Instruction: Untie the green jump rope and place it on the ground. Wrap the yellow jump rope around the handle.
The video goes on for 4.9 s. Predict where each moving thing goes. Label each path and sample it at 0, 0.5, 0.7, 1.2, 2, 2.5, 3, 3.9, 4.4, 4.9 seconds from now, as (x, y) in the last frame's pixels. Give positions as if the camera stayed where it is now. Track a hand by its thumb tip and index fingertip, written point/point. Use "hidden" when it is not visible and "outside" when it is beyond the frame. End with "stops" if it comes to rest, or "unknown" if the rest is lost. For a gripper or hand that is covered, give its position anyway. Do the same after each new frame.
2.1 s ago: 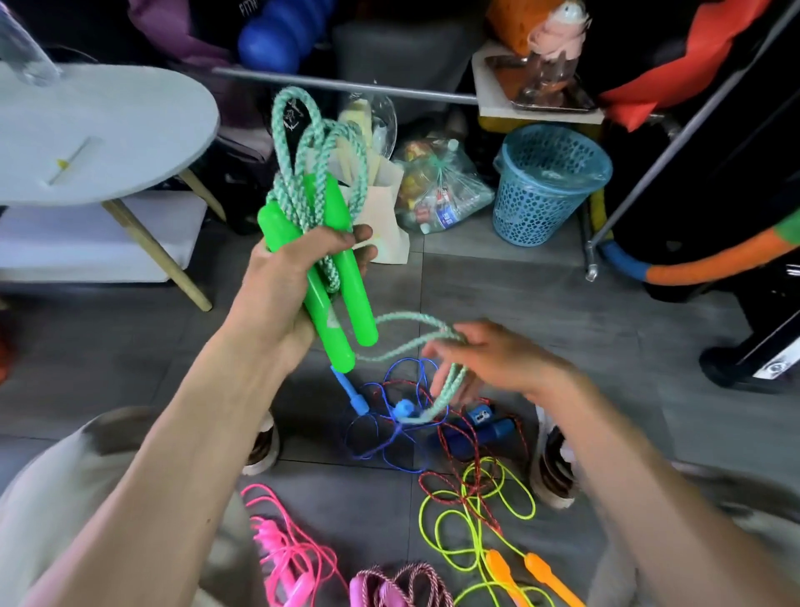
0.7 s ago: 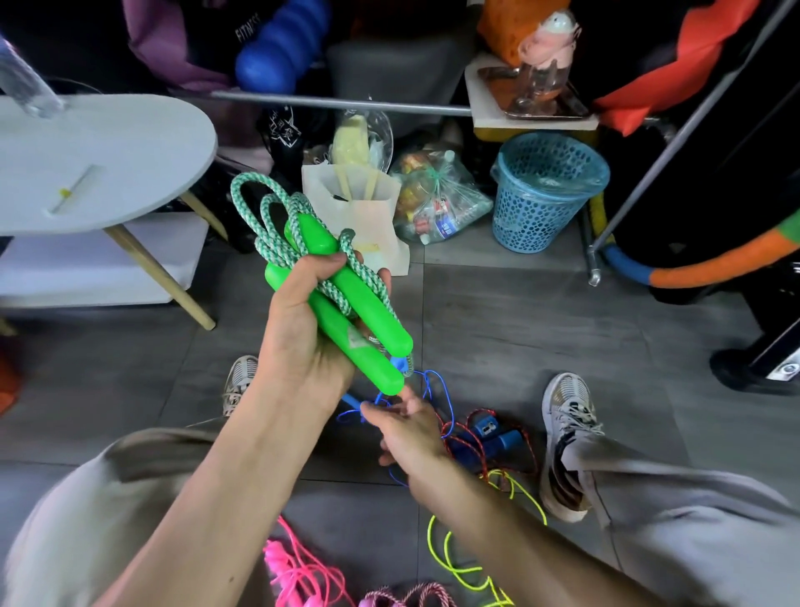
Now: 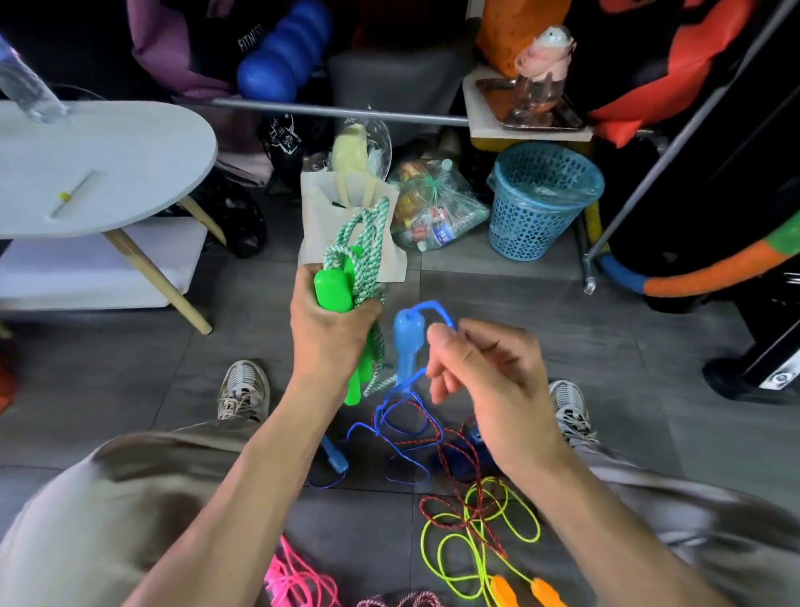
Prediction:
green jump rope: (354, 288) (339, 304) (329, 322) (323, 406) (326, 470) stops
blue jump rope with light blue handles: (402, 388) (523, 350) (471, 366) (429, 400) (421, 417) (426, 429) (419, 384) (438, 224) (434, 369) (434, 369)
neon pink jump rope: (295, 578) (295, 578) (295, 578) (295, 578) (295, 578) (295, 578) (295, 578) (295, 578) (284, 589) (321, 520)
left hand: (376, 302)/(346, 286) (365, 296)/(356, 279) (360, 318)/(346, 293) (342, 405)/(324, 385) (366, 461)/(355, 441) (373, 457)/(368, 448) (394, 424)/(378, 391) (380, 356)/(387, 339) (303, 565)/(290, 552) unknown
right hand: (433, 331)/(433, 380) (735, 174)/(711, 228) (624, 209)/(609, 256) (496, 268)/(488, 304) (435, 386)/(435, 401) (422, 423)/(436, 421) (418, 337)/(416, 356) (471, 165)/(456, 192) (492, 471)/(501, 478) (461, 529)/(461, 543)

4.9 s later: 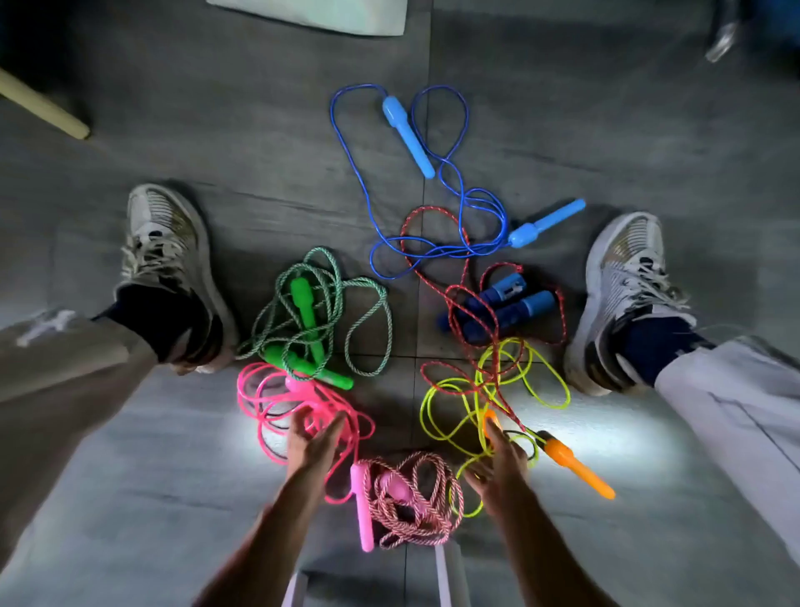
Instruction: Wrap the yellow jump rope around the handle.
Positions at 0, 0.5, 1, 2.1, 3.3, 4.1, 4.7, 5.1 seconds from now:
yellow jump rope with orange handles: (494, 413) (478, 384) (486, 391) (494, 393) (634, 540) outside (418, 281) (430, 243)
neon pink jump rope: (302, 394) (340, 321) (343, 334) stops
braided pink jump rope with pale pink handles: (406, 501) (406, 501) (366, 452) (348, 449) stops
right hand: (476, 406)/(473, 414) (494, 383)/(500, 384) (523, 401)/(550, 379) (607, 295)/(598, 301) unknown

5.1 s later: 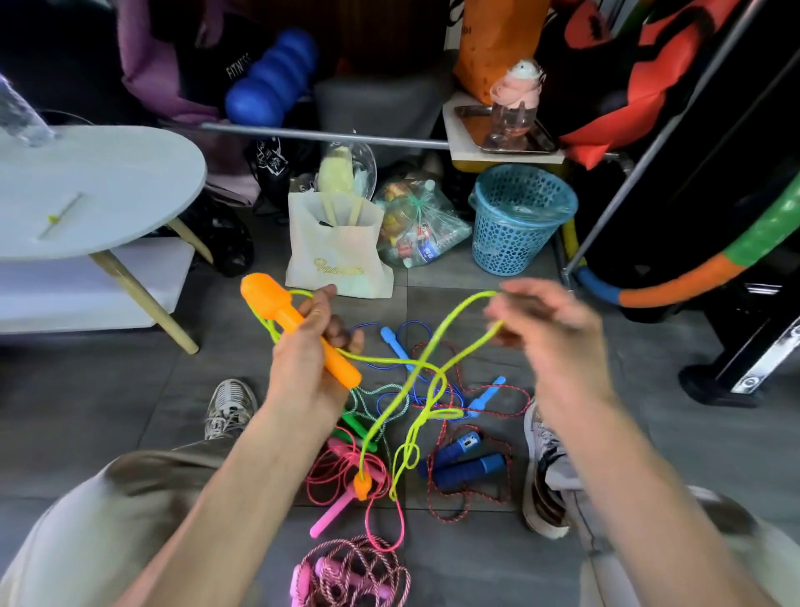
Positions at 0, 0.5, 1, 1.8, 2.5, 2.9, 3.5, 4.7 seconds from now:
yellow jump rope with orange handles: (394, 369) (449, 352) (486, 460) (420, 401) (437, 402) (429, 393) (436, 378) (426, 388)
left hand: (327, 293)/(340, 288) (232, 271)/(246, 262) (387, 497)/(388, 469) (441, 338)/(456, 352) (461, 369)/(475, 386) (453, 357)/(463, 379) (452, 368)/(455, 390) (452, 367)/(457, 391)
right hand: (497, 302)/(504, 285) (730, 291)/(762, 274) (660, 249)/(689, 231) (403, 423)/(414, 409) (505, 297)/(492, 297) (468, 338)/(453, 354) (594, 281)/(583, 280) (540, 303)/(522, 304)

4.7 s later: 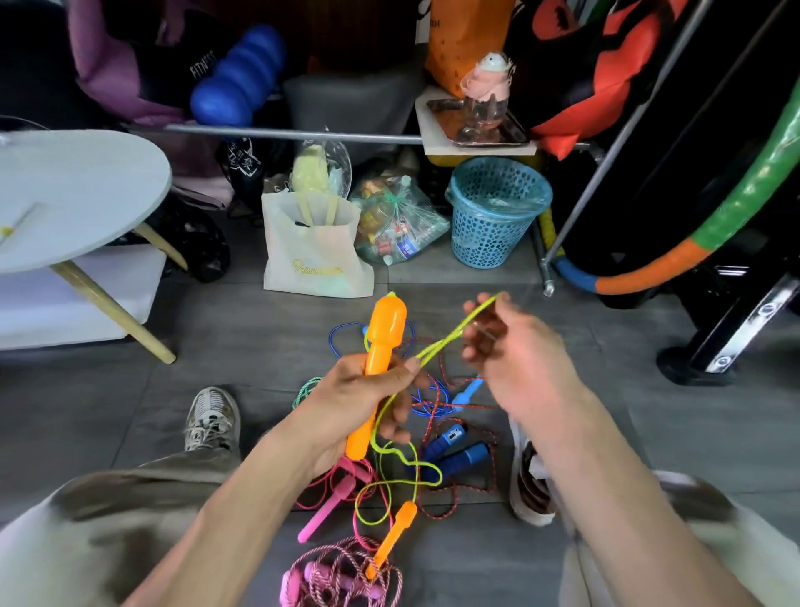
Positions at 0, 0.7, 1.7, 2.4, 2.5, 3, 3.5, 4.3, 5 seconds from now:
yellow jump rope with orange handles: (398, 388) (412, 394) (387, 395) (389, 395) (400, 390) (394, 393) (386, 379) (396, 378) (363, 396)
left hand: (422, 365)/(428, 389) (432, 387)/(435, 407) (428, 360)/(436, 383) (420, 363)/(429, 390) (423, 367)/(428, 395) (431, 365)/(438, 389) (424, 356)/(435, 378) (422, 369)/(426, 387) (368, 324)/(391, 332)
right hand: (510, 296)/(491, 297) (524, 273)/(502, 274) (417, 344)/(396, 356) (433, 323)/(420, 332) (495, 285)/(484, 287) (435, 322)/(432, 328) (422, 333)/(406, 343) (440, 317)/(431, 320) (377, 418)/(366, 396)

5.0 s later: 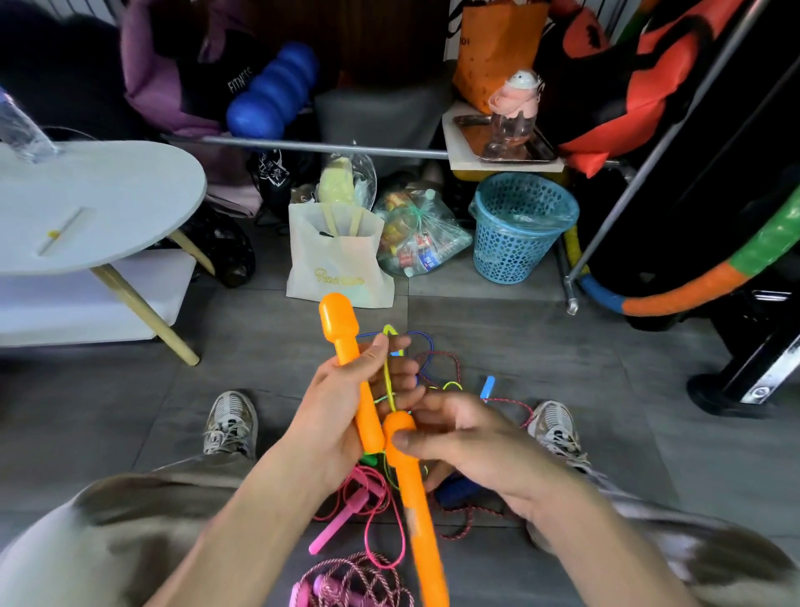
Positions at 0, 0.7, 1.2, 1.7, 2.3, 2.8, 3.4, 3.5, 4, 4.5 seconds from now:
yellow jump rope with orange handles: (385, 413) (404, 406) (438, 392) (425, 375) (424, 378) (398, 365) (418, 375) (416, 376) (417, 380) (422, 373)
left hand: (393, 340)/(415, 349) (457, 441)/(442, 440) (457, 417)/(455, 426) (433, 379)/(431, 388) (433, 388)/(440, 410) (396, 352)/(430, 375) (427, 388)/(426, 412) (431, 388)/(420, 414) (426, 385)/(425, 409) (428, 385)/(416, 412)
right hand: (398, 437)/(388, 413) (415, 368)/(414, 367) (454, 333)/(425, 333) (483, 349)/(470, 325) (459, 376)/(438, 356) (426, 402)/(408, 394) (434, 348)/(410, 353) (435, 349)/(413, 359) (434, 357)/(419, 350) (439, 359)/(426, 344)

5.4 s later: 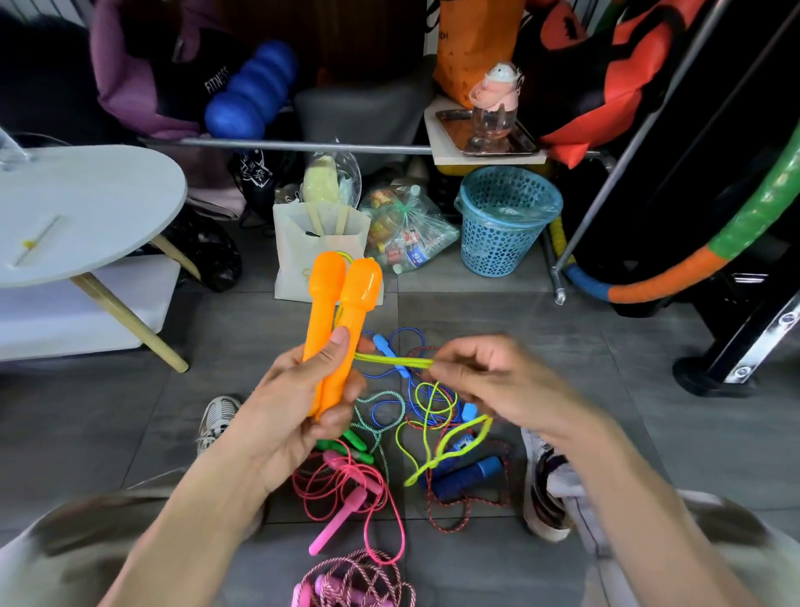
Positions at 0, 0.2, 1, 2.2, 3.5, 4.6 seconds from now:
yellow jump rope with orange handles: (356, 350) (367, 349) (470, 450) (392, 350) (463, 462) (389, 342)
left hand: (348, 336)/(375, 352) (370, 347)/(365, 380) (458, 498)/(416, 489) (398, 373)/(356, 394) (454, 498)/(412, 484) (401, 376)/(378, 405)
right hand: (429, 367)/(433, 381) (449, 371)/(459, 377) (446, 379)/(450, 387) (433, 382)/(455, 406) (435, 421)/(440, 428) (412, 374)/(407, 398)

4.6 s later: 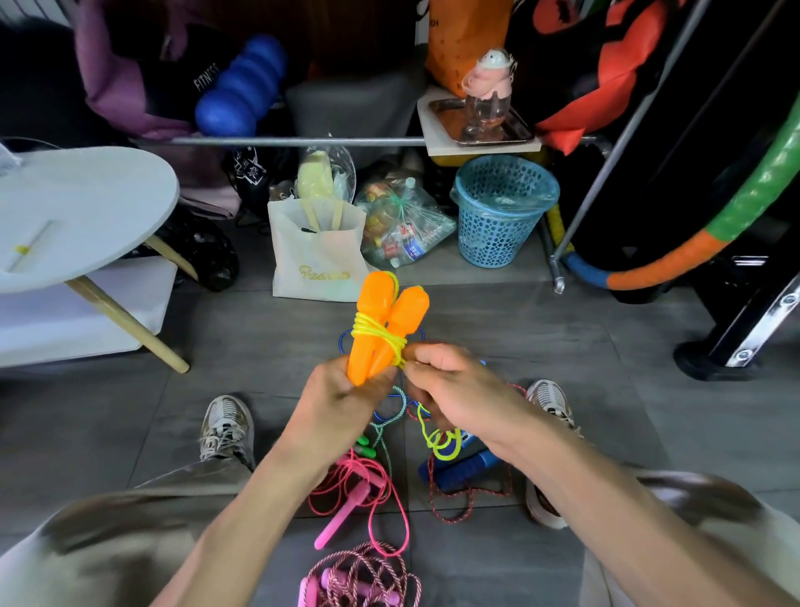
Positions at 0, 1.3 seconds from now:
right hand: (407, 367)/(402, 392) (417, 380)/(422, 397)

